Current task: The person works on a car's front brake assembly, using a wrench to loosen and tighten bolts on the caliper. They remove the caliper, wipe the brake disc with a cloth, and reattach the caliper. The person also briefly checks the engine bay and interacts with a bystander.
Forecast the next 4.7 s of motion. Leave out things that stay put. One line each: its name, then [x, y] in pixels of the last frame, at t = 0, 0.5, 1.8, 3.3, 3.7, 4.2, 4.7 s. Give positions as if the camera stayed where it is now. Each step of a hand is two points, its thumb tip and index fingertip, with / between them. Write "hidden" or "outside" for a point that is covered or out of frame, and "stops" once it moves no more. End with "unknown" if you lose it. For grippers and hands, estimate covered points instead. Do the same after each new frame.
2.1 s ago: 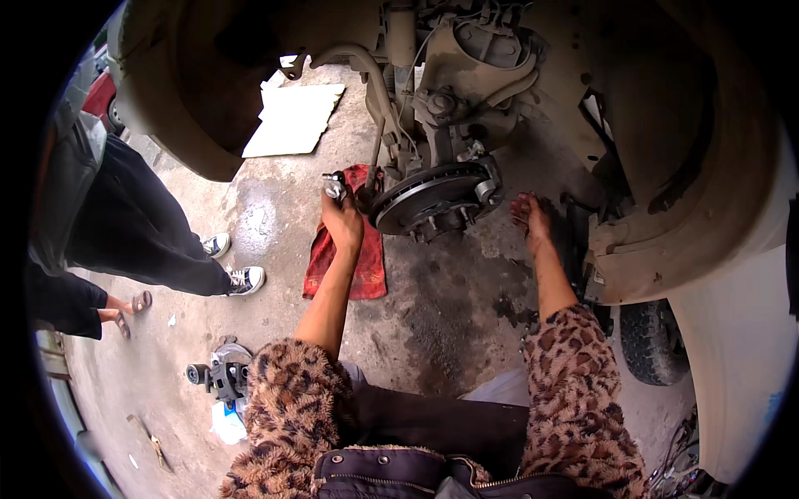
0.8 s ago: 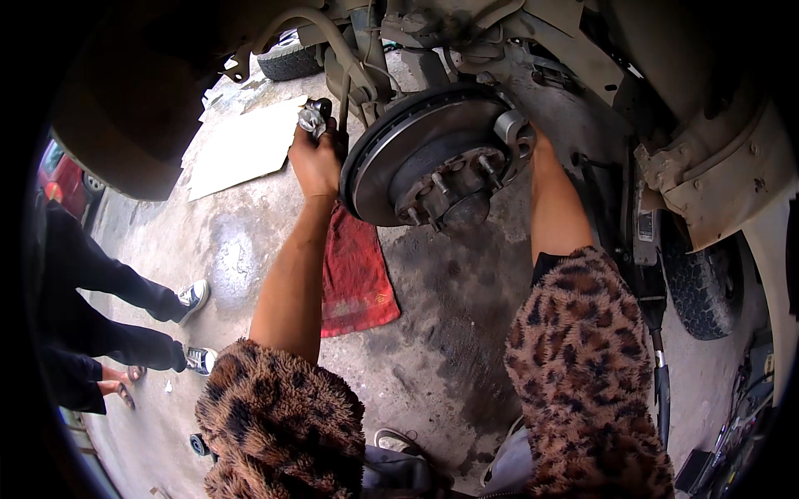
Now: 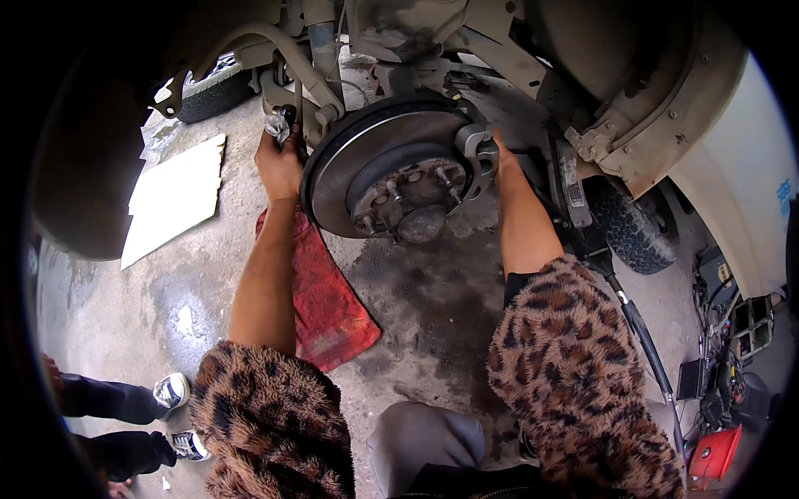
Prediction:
crumpled white cloth: [277, 127] [281, 108] [580, 63] [580, 72] [571, 78] stops
ratchet wrench with black handle: [286, 114] [291, 97] [573, 39] [569, 45] [565, 56] stops
brake disc and caliper assembly: [397, 170] [398, 157] [607, 118] [590, 128] [582, 141] [592, 137] [591, 145]
small metal bolt: hidden hidden [536, 105] [537, 115] [542, 117] [546, 120] [545, 124]
left hand: [294, 128]/[287, 122] [300, 107]/[295, 105] [579, 81]/[580, 53] [575, 89]/[572, 58] [566, 92]/[564, 72] [570, 91]/[573, 70] [569, 94]/[573, 74]
right hand: [472, 116]/[458, 117] [486, 112]/[469, 117] [539, 98]/[529, 112] [540, 109]/[532, 125] [543, 113]/[542, 122] [542, 111]/[547, 114] [534, 113]/[547, 115]

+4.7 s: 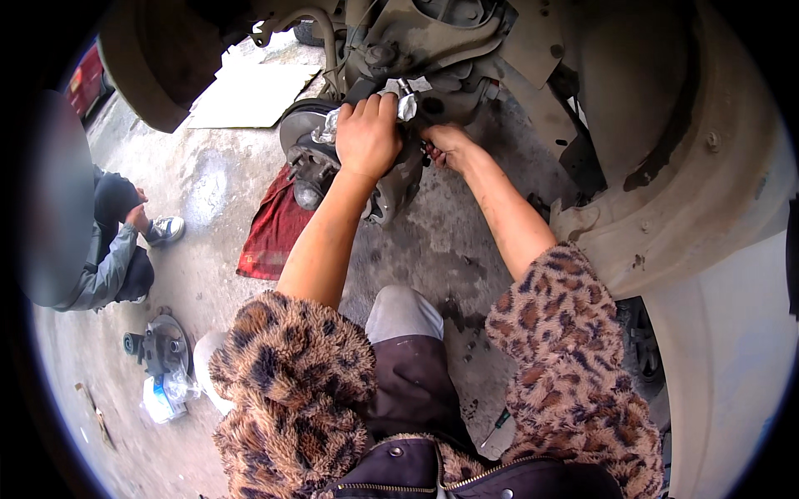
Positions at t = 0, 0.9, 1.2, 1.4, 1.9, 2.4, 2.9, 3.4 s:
crumpled white cloth: [403, 106] [403, 111] [393, 110] [379, 119] [365, 135] [362, 139] stops
brake disc and caliper assembly: [346, 160] [344, 158] [334, 157] [302, 173] [284, 192] [280, 198] stops
left hand: [389, 120]/[391, 102] [390, 123]/[390, 104] [381, 123]/[379, 103] [366, 137]/[362, 117] [354, 152]/[347, 126] [350, 153]/[344, 132] [352, 160]/[343, 138] [346, 155]/[341, 138]
right hand: [418, 134]/[426, 138] [434, 148]/[430, 149] [420, 145]/[424, 150] [410, 156]/[415, 162] [408, 166]/[409, 173] [398, 155]/[395, 143] [397, 159]/[399, 161] [392, 162]/[392, 165]

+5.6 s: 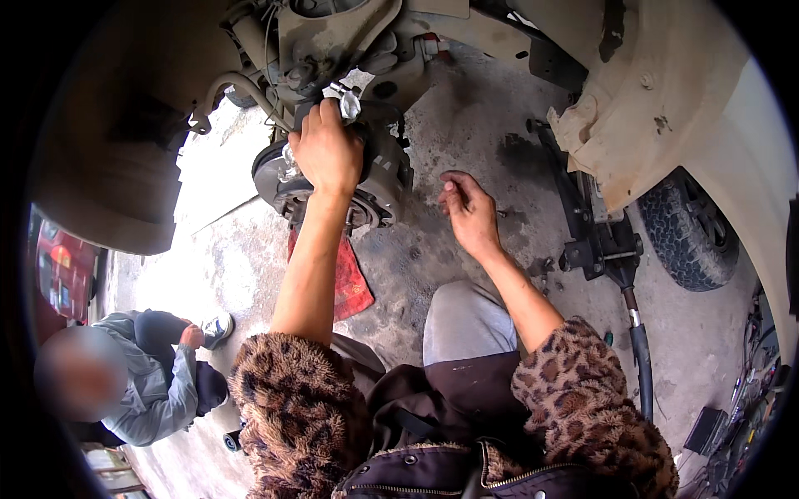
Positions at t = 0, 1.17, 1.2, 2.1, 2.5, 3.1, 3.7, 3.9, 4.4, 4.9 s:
crumpled white cloth: [350, 107] [324, 140] [323, 140] [314, 136] [322, 134] [315, 144] [286, 122] [357, 136] [402, 129] [428, 162]
ratchet wrench with black handle: [340, 90] [408, 145] [404, 145] [395, 141] [397, 140] [392, 147] [400, 151] [402, 152] [408, 155] [414, 148]
brake disc and caliper assembly: [331, 183] [283, 209] [283, 209] [281, 203] [284, 202] [266, 214] [232, 245] [232, 245] [327, 176] [356, 156]
small metal bolt: hidden [380, 137] [380, 137] [375, 131] [378, 134] [371, 142] hidden hidden hidden [398, 123]
left hand: [346, 129]/[337, 111] [320, 155]/[310, 134] [320, 155]/[309, 135] [315, 148]/[307, 126] [319, 150]/[310, 127] [311, 158]/[303, 139] [297, 135]/[320, 122] [327, 116]/[339, 107] [334, 126]/[328, 118] [348, 114]/[345, 112]
right hand: [445, 185]/[442, 179] [407, 156]/[410, 152] [405, 157]/[408, 152] [394, 149]/[400, 151] [399, 147]/[408, 146] [381, 148]/[396, 150] [296, 193]/[303, 132] [375, 141]/[379, 121] [406, 148]/[404, 133] [433, 150]/[431, 141]

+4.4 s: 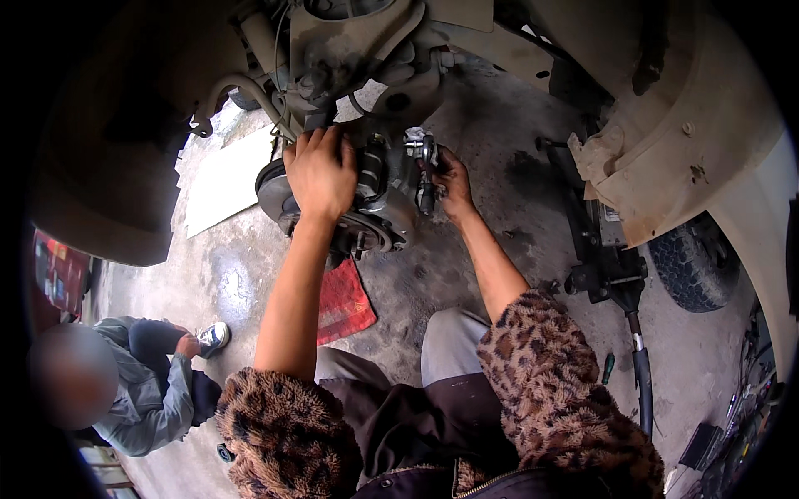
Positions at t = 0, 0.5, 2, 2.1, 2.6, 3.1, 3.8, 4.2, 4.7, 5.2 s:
crumpled white cloth: [421, 145] [448, 183] [449, 197] [451, 201] [454, 195] [472, 210] [463, 205] [457, 203] [337, 355] [292, 178]
ratchet wrench with black handle: [427, 175] [433, 167] [425, 212] [424, 214] [426, 212] [445, 235] [420, 214] [404, 201] [404, 201] [410, 173]
brake disc and caliper assembly: [340, 202] [365, 183] [329, 250] [323, 251] [332, 240] [335, 268] [342, 242] [332, 220] [339, 199] [339, 199]
small metal bolt: hidden [417, 137] hidden hidden hidden hidden hidden hidden hidden [380, 162]
left hand: [347, 138]/[339, 128] [364, 126]/[360, 123] [331, 202]/[319, 198] [326, 201]/[316, 198] [332, 201]/[321, 200] [323, 261]/[308, 254] [369, 257]/[357, 229] [312, 191]/[305, 191] [292, 290]/[298, 259] [270, 140]/[269, 119]
right hand: [424, 166]/[423, 149] [454, 170]/[452, 160] [436, 199]/[431, 191] [433, 201]/[426, 193] [431, 195]/[431, 203] [449, 220]/[438, 215] [430, 210]/[428, 202] [452, 204]/[461, 193] [327, 338]/[331, 312] [408, 173]/[421, 177]

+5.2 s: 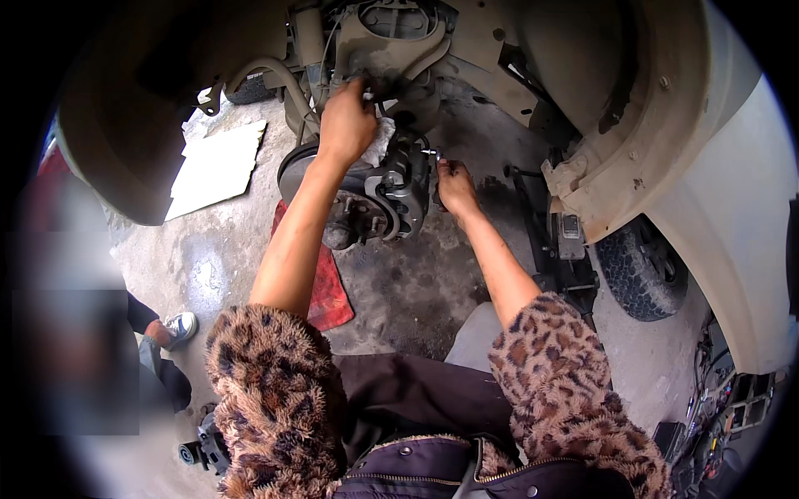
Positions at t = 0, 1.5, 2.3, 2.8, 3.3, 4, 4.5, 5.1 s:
crumpled white cloth: [378, 141] [422, 155] [423, 153] [422, 148] [428, 149] [441, 152] [444, 160] [444, 160]
ratchet wrench with black handle: [441, 165] [441, 152] [456, 155] [471, 160] [453, 295] [465, 312] stops
small metal bolt: [422, 151] hidden hidden [448, 138] stops
left hand: [371, 106]/[371, 90] [420, 142]/[415, 131] [434, 135]/[428, 126] [440, 128]/[442, 121] [450, 135]/[444, 127] [433, 116]/[439, 101] [441, 122]/[443, 107] [440, 119]/[441, 108]
right hand: [445, 163]/[448, 169] [449, 140]/[460, 140] [451, 142]/[450, 142] [472, 146]/[470, 150] [451, 289]/[456, 295] [460, 132]/[460, 147] [445, 135]/[444, 140] [444, 136]/[443, 142]

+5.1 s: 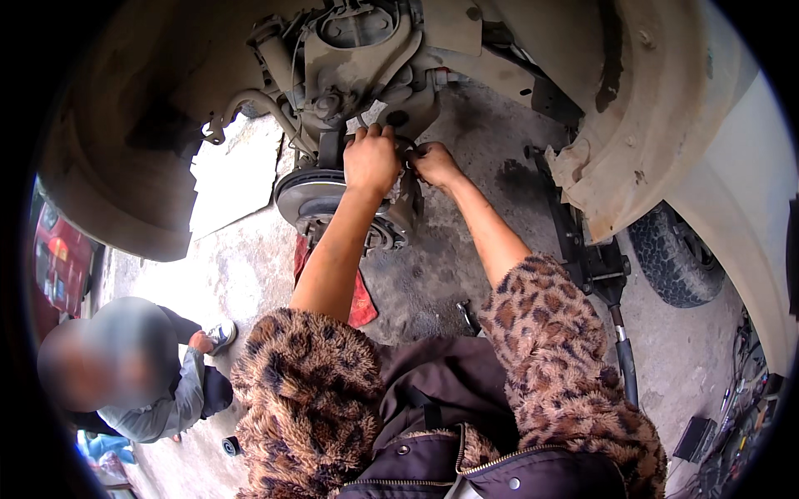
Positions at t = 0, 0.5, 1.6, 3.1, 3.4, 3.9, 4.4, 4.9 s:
crumpled white cloth: [396, 190] [391, 190] hidden hidden [463, 190] [495, 274] [500, 274] [569, 272]
brake disc and caliper assembly: [347, 208] [347, 208] [347, 208] [347, 208] [347, 208] [346, 205] [340, 207] [352, 176]
small metal bolt: [409, 153] [405, 154] [410, 157] [433, 175] hidden hidden hidden hidden
left hand: [384, 149]/[385, 135] [381, 151]/[380, 136] [386, 154]/[384, 140] [388, 155]/[385, 139] [448, 185]/[461, 154] [445, 154]/[426, 139] [428, 150]/[406, 144] [445, 130]/[434, 134]
right hand: [405, 156]/[406, 162] [399, 153]/[403, 166] [401, 156]/[408, 169] [434, 160]/[427, 167] [480, 196]/[452, 212] [498, 267]/[492, 271] [499, 267]/[495, 272] [572, 265]/[557, 276]

